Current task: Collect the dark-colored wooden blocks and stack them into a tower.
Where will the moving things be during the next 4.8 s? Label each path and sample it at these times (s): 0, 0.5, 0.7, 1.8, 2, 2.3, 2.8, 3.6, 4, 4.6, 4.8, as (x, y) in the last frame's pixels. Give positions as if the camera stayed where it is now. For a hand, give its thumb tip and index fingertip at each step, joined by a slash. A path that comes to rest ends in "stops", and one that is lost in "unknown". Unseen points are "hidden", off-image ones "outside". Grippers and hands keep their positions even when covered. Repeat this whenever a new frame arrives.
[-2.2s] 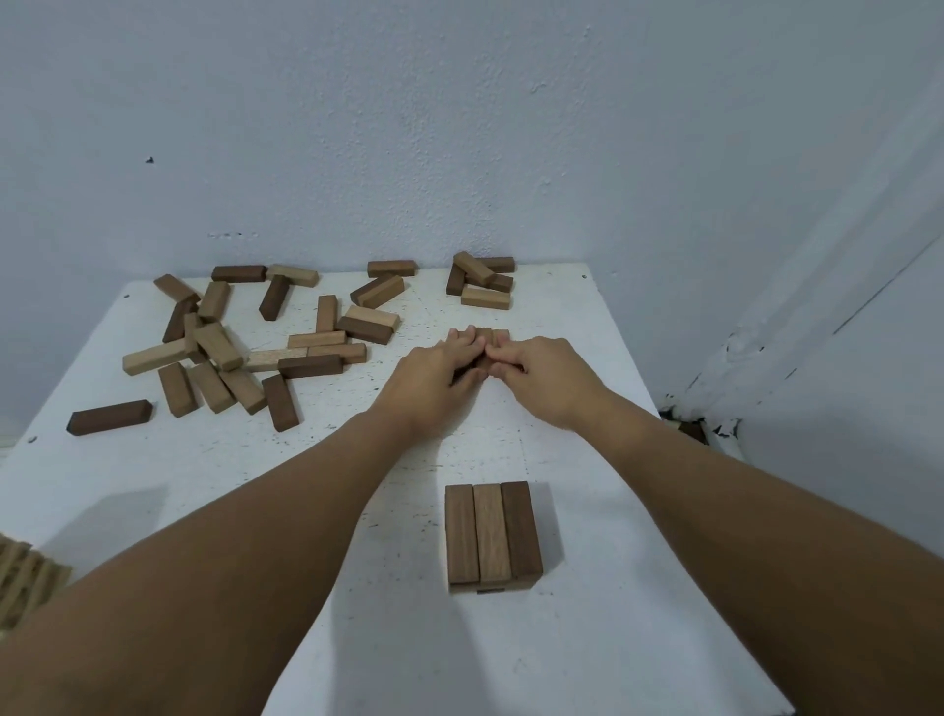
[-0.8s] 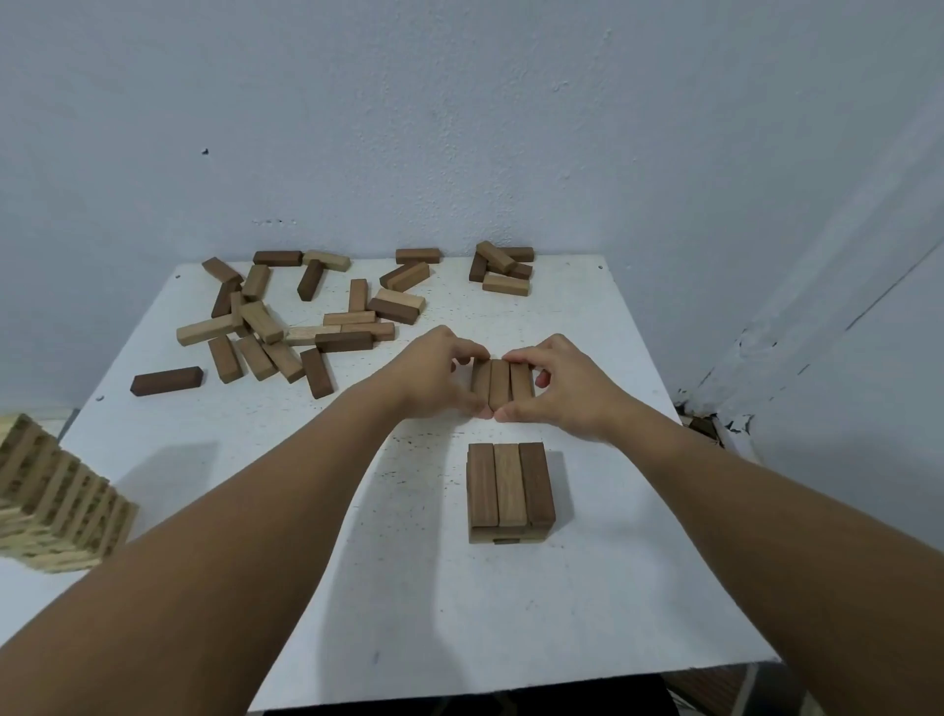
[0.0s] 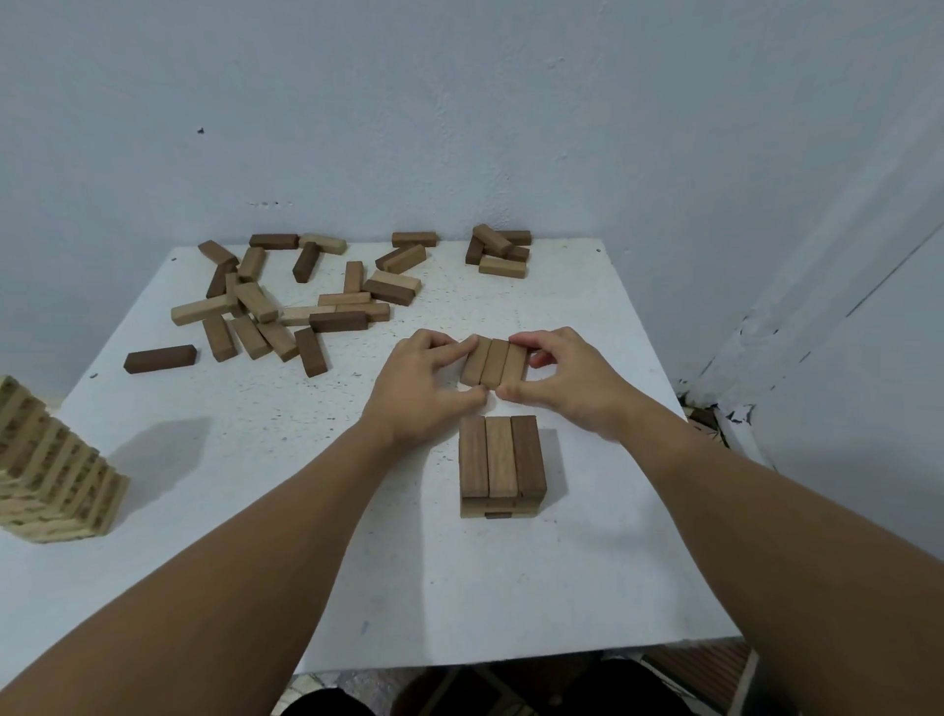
row of three brown wooden blocks: (494, 363) (494, 359) (489, 361) (483, 355) (484, 359) (485, 359) (486, 363) (503, 396) (505, 444) stops
left hand: (486, 385)/(473, 334) (497, 390)/(475, 325) (506, 395)/(474, 324) (488, 386)/(459, 328) (484, 390)/(466, 332) (480, 388)/(466, 325) (484, 397)/(469, 334) (486, 435)/(481, 337) (495, 495)/(485, 382) (490, 489)/(462, 366) (463, 485)/(432, 400)
right hand: (500, 387)/(511, 334) (493, 383)/(511, 335) (492, 368)/(509, 334) (516, 370)/(516, 323) (513, 376)/(508, 311) (512, 379)/(505, 320) (505, 390)/(496, 333) (526, 435)/(521, 365) (523, 485)/(526, 407) (520, 490)/(535, 383) (586, 441)/(568, 398)

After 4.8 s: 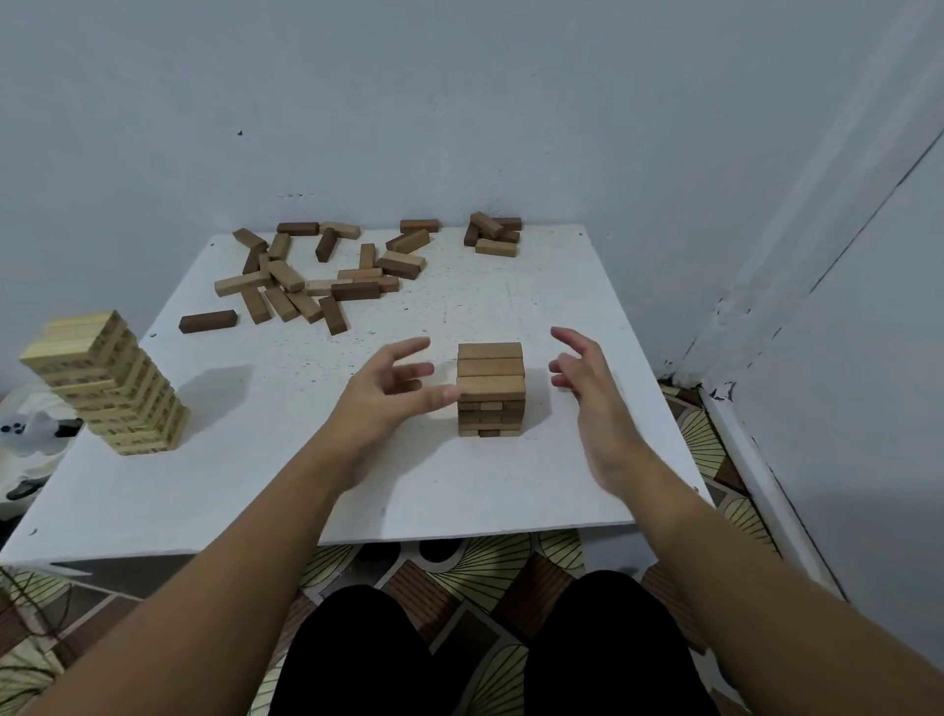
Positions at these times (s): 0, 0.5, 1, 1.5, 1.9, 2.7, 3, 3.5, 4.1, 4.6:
light tan wooden block: (497, 248) (497, 248) (497, 248) (497, 248) (497, 248) (497, 248) (497, 248) (497, 248) (481, 274) (478, 278)
left hand: (459, 393)/(435, 338) (454, 398)/(445, 354) (451, 397)/(447, 359) (455, 398)/(449, 366) (452, 393)/(448, 365) (420, 309)/(425, 305) (460, 288)/(456, 273) (476, 269)/(466, 236) (471, 269)/(472, 260) (474, 268)/(472, 254)
right hand: (554, 361)/(543, 335) (531, 375)/(527, 342) (529, 374)/(525, 342) (529, 376)/(526, 343) (524, 379)/(526, 343) (557, 313)/(542, 310) (529, 309)/(523, 284) (500, 265)/(502, 233) (492, 236)/(492, 210) (495, 254)/(486, 234)

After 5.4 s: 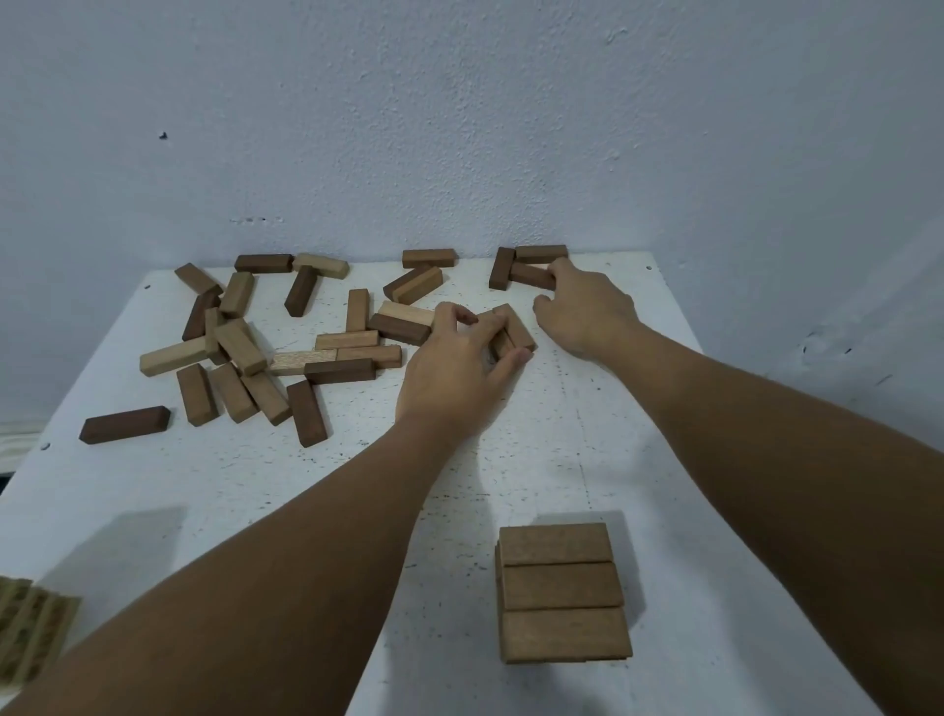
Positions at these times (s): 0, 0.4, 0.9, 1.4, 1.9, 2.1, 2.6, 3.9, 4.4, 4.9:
light tan wooden block: (497, 340) (494, 347) (500, 354) (505, 429) (506, 426) (488, 427) (472, 397) (523, 552) (521, 566) (522, 569)
medium brown wooden block: (515, 328) (512, 335) (520, 350) (528, 430) (530, 435) (514, 436) (508, 408) (565, 567) stops
dark brown wooden block: (533, 276) (525, 324) (531, 338) (546, 417) (554, 441) (554, 449) (574, 425) (598, 559) (601, 573) (601, 571)
left hand: (525, 346)/(502, 310) (530, 351)/(507, 324) (541, 378)/(508, 345) (550, 476)/(519, 429) (541, 481)/(524, 399) (537, 485)/(503, 397) (543, 475)/(495, 365) (592, 677)/(559, 511) (560, 711)/(519, 509) (558, 697)/(523, 533)
right hand: (547, 296)/(552, 284) (536, 320)/(541, 327) (538, 330)/(534, 317) (548, 419)/(559, 405) (564, 483)/(551, 408) (572, 518)/(551, 432) (581, 494)/(575, 390) (609, 649)/(587, 512) (615, 690)/(594, 519) (612, 678)/(590, 522)

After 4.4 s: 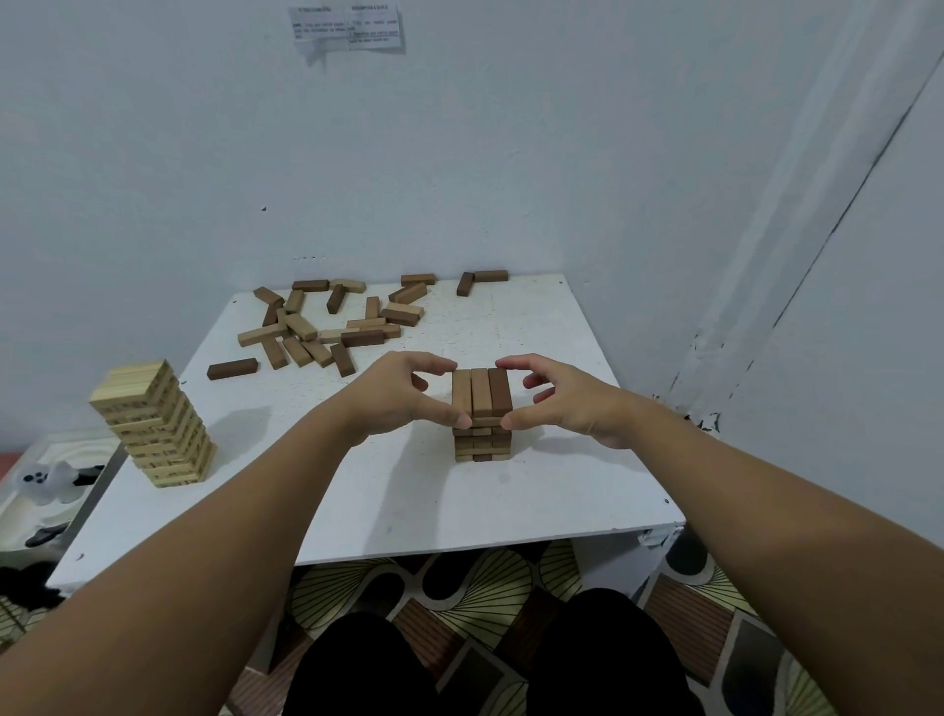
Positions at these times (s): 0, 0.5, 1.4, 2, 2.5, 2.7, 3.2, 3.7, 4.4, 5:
brown wooden block: (491, 276) (491, 276) (491, 276) (491, 276) (491, 276) (491, 276) (489, 275) (485, 294) (476, 299) (474, 297)
left hand: (472, 422)/(460, 363) (472, 419)/(460, 370) (481, 416)/(479, 369) (474, 380)/(452, 324) (451, 319)/(448, 309) (462, 311)/(457, 289) (470, 305)/(455, 278) (466, 302)/(461, 299) (461, 301)/(465, 303) (439, 323)/(414, 310)
right hand: (499, 421)/(494, 363) (498, 418)/(493, 365) (497, 419)/(492, 366) (528, 350)/(519, 345) (502, 347)/(495, 334) (491, 334)/(496, 306) (484, 297)/(486, 272) (483, 296)/(485, 289) (481, 291)/(483, 282) (472, 300)/(463, 294)

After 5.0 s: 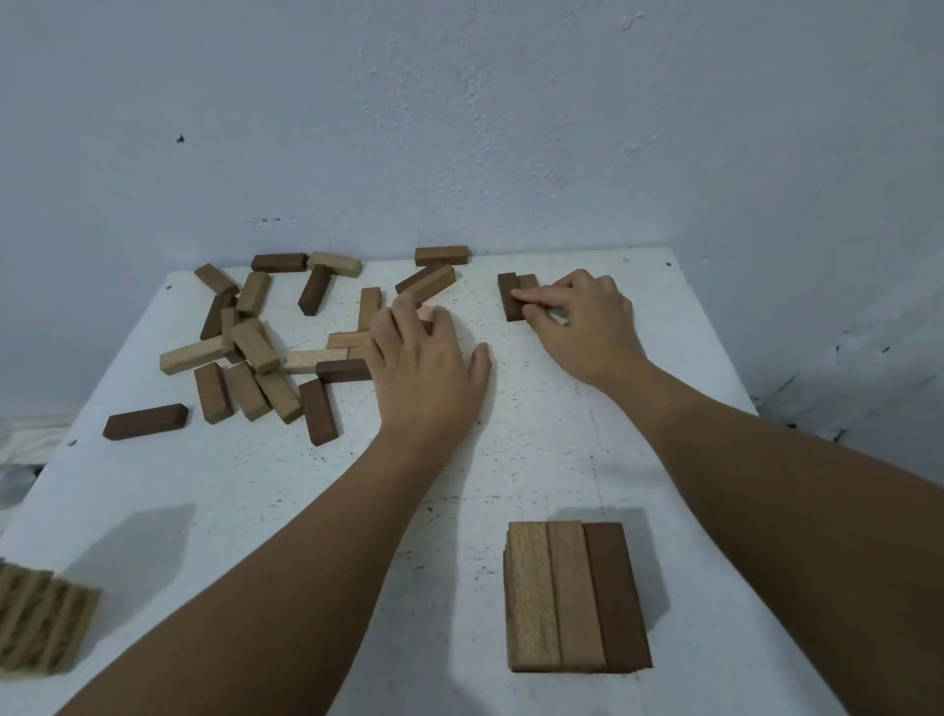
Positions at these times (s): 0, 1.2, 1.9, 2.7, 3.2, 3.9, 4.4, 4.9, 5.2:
dark brown wooden block: (510, 295) (492, 323) (487, 330) (494, 347) (532, 414) (560, 484) (580, 599) stops
brown wooden block: (529, 289) (511, 322) (507, 335) (505, 367) (547, 445) (588, 545) (608, 681) (613, 685) (603, 668)
pale wooden block: (423, 314) (473, 325) (473, 323) (488, 333) (527, 394) (548, 446) (574, 557) stops
left hand: (475, 343)/(434, 317) (521, 348)/(472, 324) (514, 352)/(467, 341) (518, 372)/(491, 345) (552, 465)/(518, 411) (582, 605)/(563, 451) outside/(579, 519) (578, 707)/(523, 463) (528, 710)/(481, 573)
right hand: (529, 301)/(514, 288) (525, 314)/(521, 283) (507, 316)/(505, 293) (512, 338)/(504, 308) (557, 406)/(546, 366) (605, 542)/(576, 401) (613, 672)/(602, 534) (613, 688)/(611, 500) (631, 684)/(641, 493)

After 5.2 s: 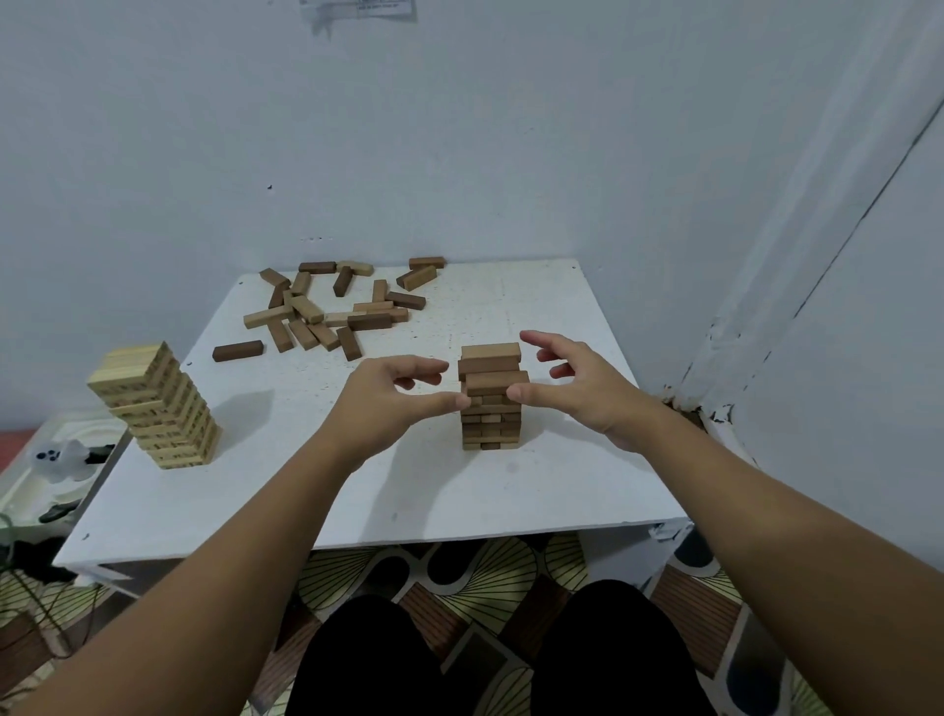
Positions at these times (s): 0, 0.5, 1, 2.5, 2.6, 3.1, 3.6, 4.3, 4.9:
left hand: (464, 393)/(446, 362) (469, 387)/(454, 360) (466, 387)/(455, 362) (476, 390)/(453, 345) (477, 389)/(455, 344) (479, 391)/(457, 345) (429, 401)/(418, 352) (477, 391)/(461, 332) (474, 393)/(464, 336)
right hand: (508, 386)/(521, 331) (521, 368)/(528, 339) (519, 365)/(521, 340) (521, 372)/(524, 342) (523, 370)/(525, 342) (528, 364)/(523, 337) (504, 311)/(491, 296) (503, 392)/(521, 335) (511, 386)/(517, 337)

